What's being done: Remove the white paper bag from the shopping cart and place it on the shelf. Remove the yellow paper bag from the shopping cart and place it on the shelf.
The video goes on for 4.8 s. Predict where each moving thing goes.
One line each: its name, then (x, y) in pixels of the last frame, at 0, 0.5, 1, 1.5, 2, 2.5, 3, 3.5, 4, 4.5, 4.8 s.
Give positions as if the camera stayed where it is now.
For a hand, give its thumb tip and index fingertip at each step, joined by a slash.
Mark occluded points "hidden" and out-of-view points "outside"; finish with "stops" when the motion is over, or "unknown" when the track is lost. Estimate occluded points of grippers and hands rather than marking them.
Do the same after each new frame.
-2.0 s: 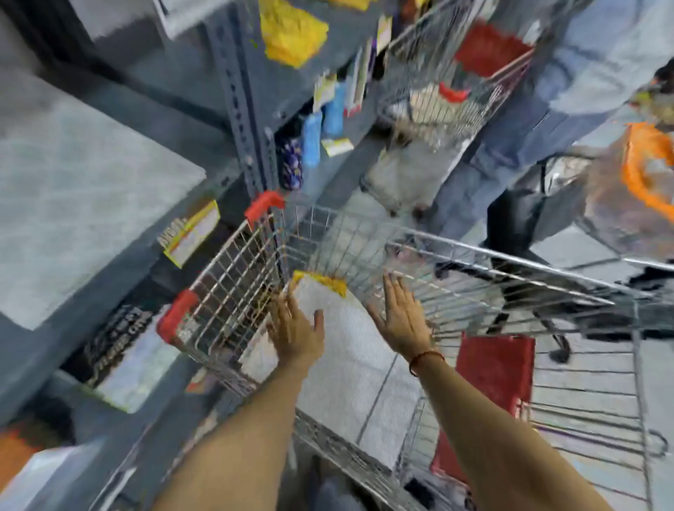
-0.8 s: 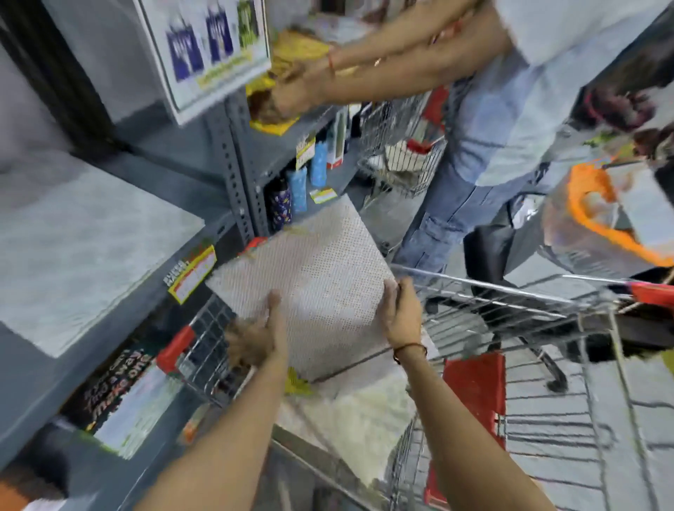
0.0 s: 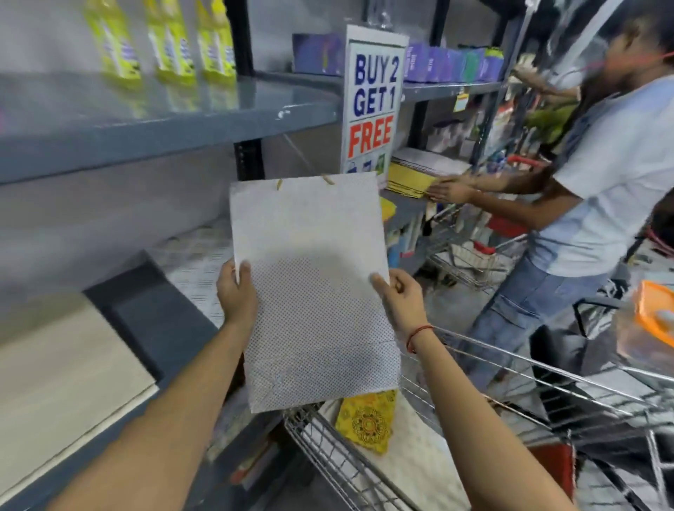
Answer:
white finely dotted paper bag: (314, 290) (242, 277) (233, 265) (229, 273) stops
yellow floral paper bag: (368, 418) (368, 418) (368, 418) (368, 418) (365, 389) (367, 382) (322, 282) (28, 328) outside outside outside
left hand: (243, 262)/(245, 263) (188, 273)/(189, 280) (257, 305)/(213, 306) (291, 306)/(261, 278) (350, 393)/(339, 390) (342, 401)/(340, 406) (287, 307)/(284, 304) outside outside outside outside
right hand: (373, 274)/(375, 278) (318, 279)/(318, 277) (295, 262)/(303, 271) (320, 263)/(327, 260) (379, 418)/(388, 423) (382, 405)/(387, 403) (342, 305)/(347, 301) (97, 340)/(107, 327) outside outside outside

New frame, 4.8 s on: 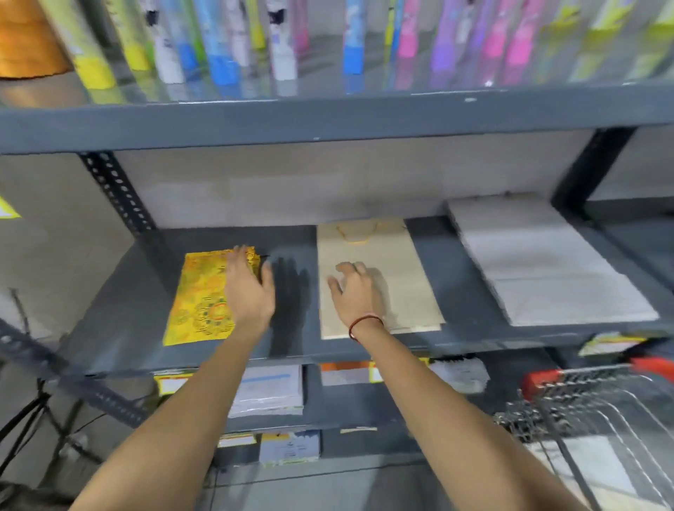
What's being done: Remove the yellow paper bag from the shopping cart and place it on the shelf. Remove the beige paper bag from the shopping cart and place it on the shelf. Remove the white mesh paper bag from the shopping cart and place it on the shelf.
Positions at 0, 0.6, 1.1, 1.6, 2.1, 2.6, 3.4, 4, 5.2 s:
beige motif paper bag: outside outside outside outside outside outside (387, 271) (381, 274) hidden
left hand: (264, 262)/(242, 248) (641, 367)/(622, 328) outside/(600, 495) outside outside (662, 336)/(671, 344) (337, 263)/(331, 263) (345, 278)/(332, 282) (646, 494)/(601, 486)
right hand: (333, 274)/(338, 266) outside outside outside outside outside (437, 290)/(437, 298) (427, 281)/(436, 286) outside

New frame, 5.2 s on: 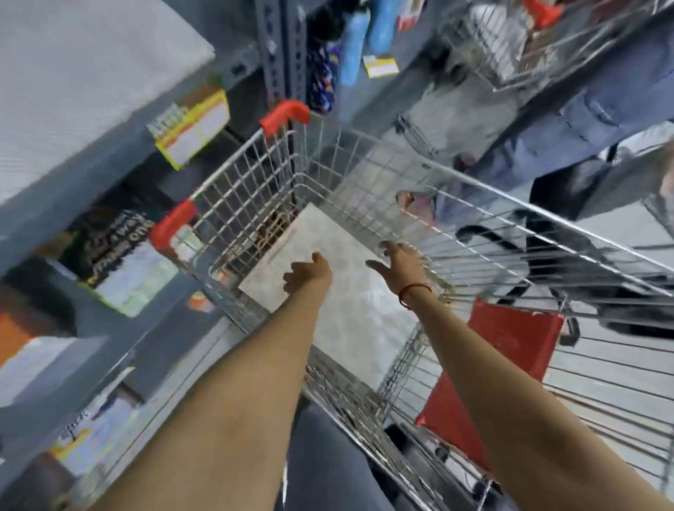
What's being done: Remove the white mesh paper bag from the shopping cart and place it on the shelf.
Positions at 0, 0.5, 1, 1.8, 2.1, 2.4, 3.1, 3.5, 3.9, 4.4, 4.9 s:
white paper bag with gold mesh pattern: (339, 295) (332, 289) (332, 281) (383, 90) (304, 79) (185, 108) (88, 53) (97, 68) (100, 68) (106, 68) (116, 53)
left hand: (314, 253)/(295, 267) (302, 307)/(303, 306) (296, 292)/(282, 301) (257, 19)/(237, 30) (57, 27)/(82, 38) outside outside (17, 158)/outside (53, 184)/outside (52, 180)/outside (48, 191)/outside
right hand: (365, 262)/(382, 248) (357, 272)/(378, 257) (396, 264)/(396, 258) (547, 185)/(529, 197) (459, 158)/(450, 153) (273, 131)/(282, 133) (145, 15)/(165, 7) (149, 21)/(170, 33) (153, 22)/(183, 26) (196, 91)/(203, 50) (198, 74)/(189, 10)

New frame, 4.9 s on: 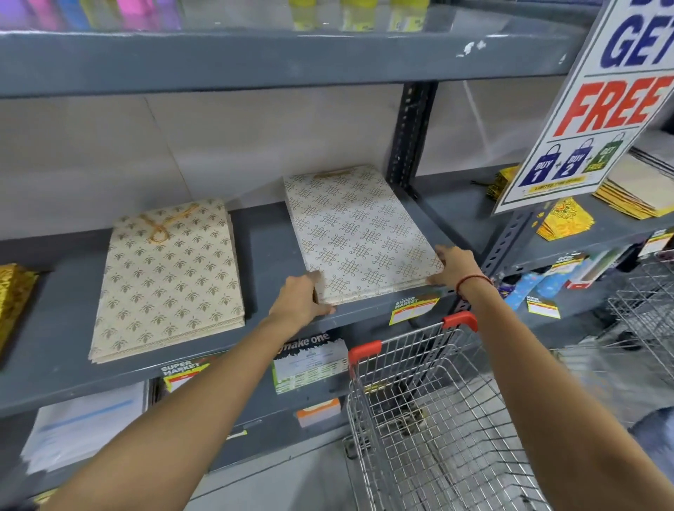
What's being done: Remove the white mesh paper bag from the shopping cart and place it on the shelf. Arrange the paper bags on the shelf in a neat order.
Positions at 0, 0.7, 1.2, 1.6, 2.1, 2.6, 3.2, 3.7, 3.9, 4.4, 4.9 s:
yellow floral paper bag: (11, 295) (11, 295) (11, 295) (11, 295) (11, 295) (11, 295) outside outside outside outside outside
beige motif paper bag: (168, 276) (171, 274) (165, 275) (169, 274) (166, 271) (153, 281) stops
white paper bag with gold mesh pattern: (358, 232) (383, 219) stops
left hand: (336, 309)/(319, 286) (128, 369)/(101, 336) (107, 367)/(102, 351) (108, 362)/(102, 345) (111, 361)/(105, 329) outside outside outside outside outside unknown
right hand: (428, 282)/(436, 252) (192, 327)/(228, 283) (209, 337)/(227, 310) (216, 335)/(237, 313) (217, 336)/(237, 304) outside/(17, 344) outside outside outside outside unknown

